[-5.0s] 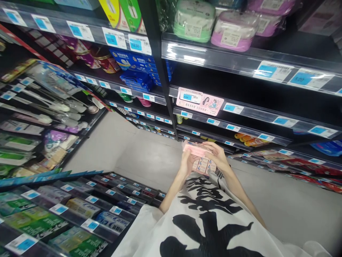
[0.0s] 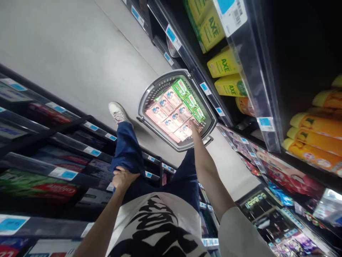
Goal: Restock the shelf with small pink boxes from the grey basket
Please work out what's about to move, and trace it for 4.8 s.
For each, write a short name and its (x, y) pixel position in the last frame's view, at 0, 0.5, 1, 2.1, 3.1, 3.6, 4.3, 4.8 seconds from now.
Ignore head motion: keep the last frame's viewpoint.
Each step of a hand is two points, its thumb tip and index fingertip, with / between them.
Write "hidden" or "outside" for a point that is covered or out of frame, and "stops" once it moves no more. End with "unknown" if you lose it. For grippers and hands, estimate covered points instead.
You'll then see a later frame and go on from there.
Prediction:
small pink soap box: (192, 126) (206, 146) (255, 217) hidden hidden hidden hidden hidden
left hand: (141, 172)/(116, 167) (139, 171)/(116, 166) (165, 201)/(162, 184) unknown

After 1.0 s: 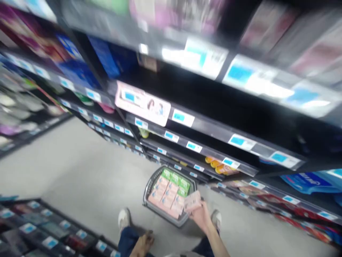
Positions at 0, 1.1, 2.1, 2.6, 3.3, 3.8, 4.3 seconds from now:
small pink soap box: (192, 202) (226, 248) (218, 245) (221, 244) (225, 251) outside outside
left hand: (160, 237)/(158, 233) (224, 256)/(216, 230) outside/(183, 205) (213, 252)/(195, 205) outside/(202, 226) outside/(202, 256) outside/(208, 233)
right hand: (199, 198)/(192, 202) outside/(223, 206) outside/(214, 227) (222, 256)/(222, 225) outside outside (237, 238)/(225, 227)

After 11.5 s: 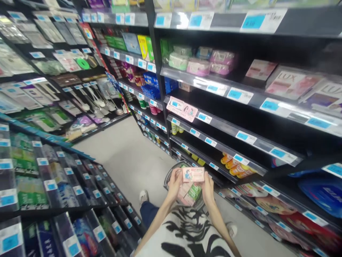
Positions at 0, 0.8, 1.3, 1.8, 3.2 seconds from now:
small pink soap box: (193, 175) (194, 176) (195, 178) (181, 180) (179, 182)
left hand: (182, 172)/(181, 170) (181, 170)/(180, 173) (190, 182)/(189, 170) (192, 187)/(191, 175) (191, 193)/(192, 174)
right hand: (205, 172)/(199, 174) (205, 175)/(204, 177) (207, 176)/(205, 179) (199, 187)/(196, 191) (200, 185)/(199, 185)

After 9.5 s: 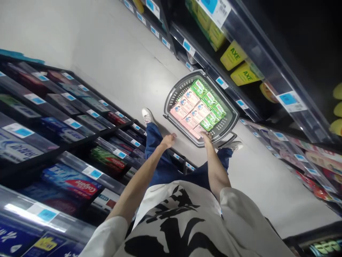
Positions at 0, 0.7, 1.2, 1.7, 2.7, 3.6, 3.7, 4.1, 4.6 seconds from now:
small pink soap box: (199, 131) (200, 133) (235, 160) (237, 198) (232, 252) outside outside outside outside
left hand: (174, 139)/(176, 138) (170, 157)/(172, 156) (196, 166)/(191, 162) (224, 199)/(223, 154) outside/(196, 198) unknown
right hand: (200, 133)/(205, 130) (200, 136)/(204, 134) (237, 161)/(242, 159) (281, 223)/(253, 185) outside/(262, 215) outside unknown

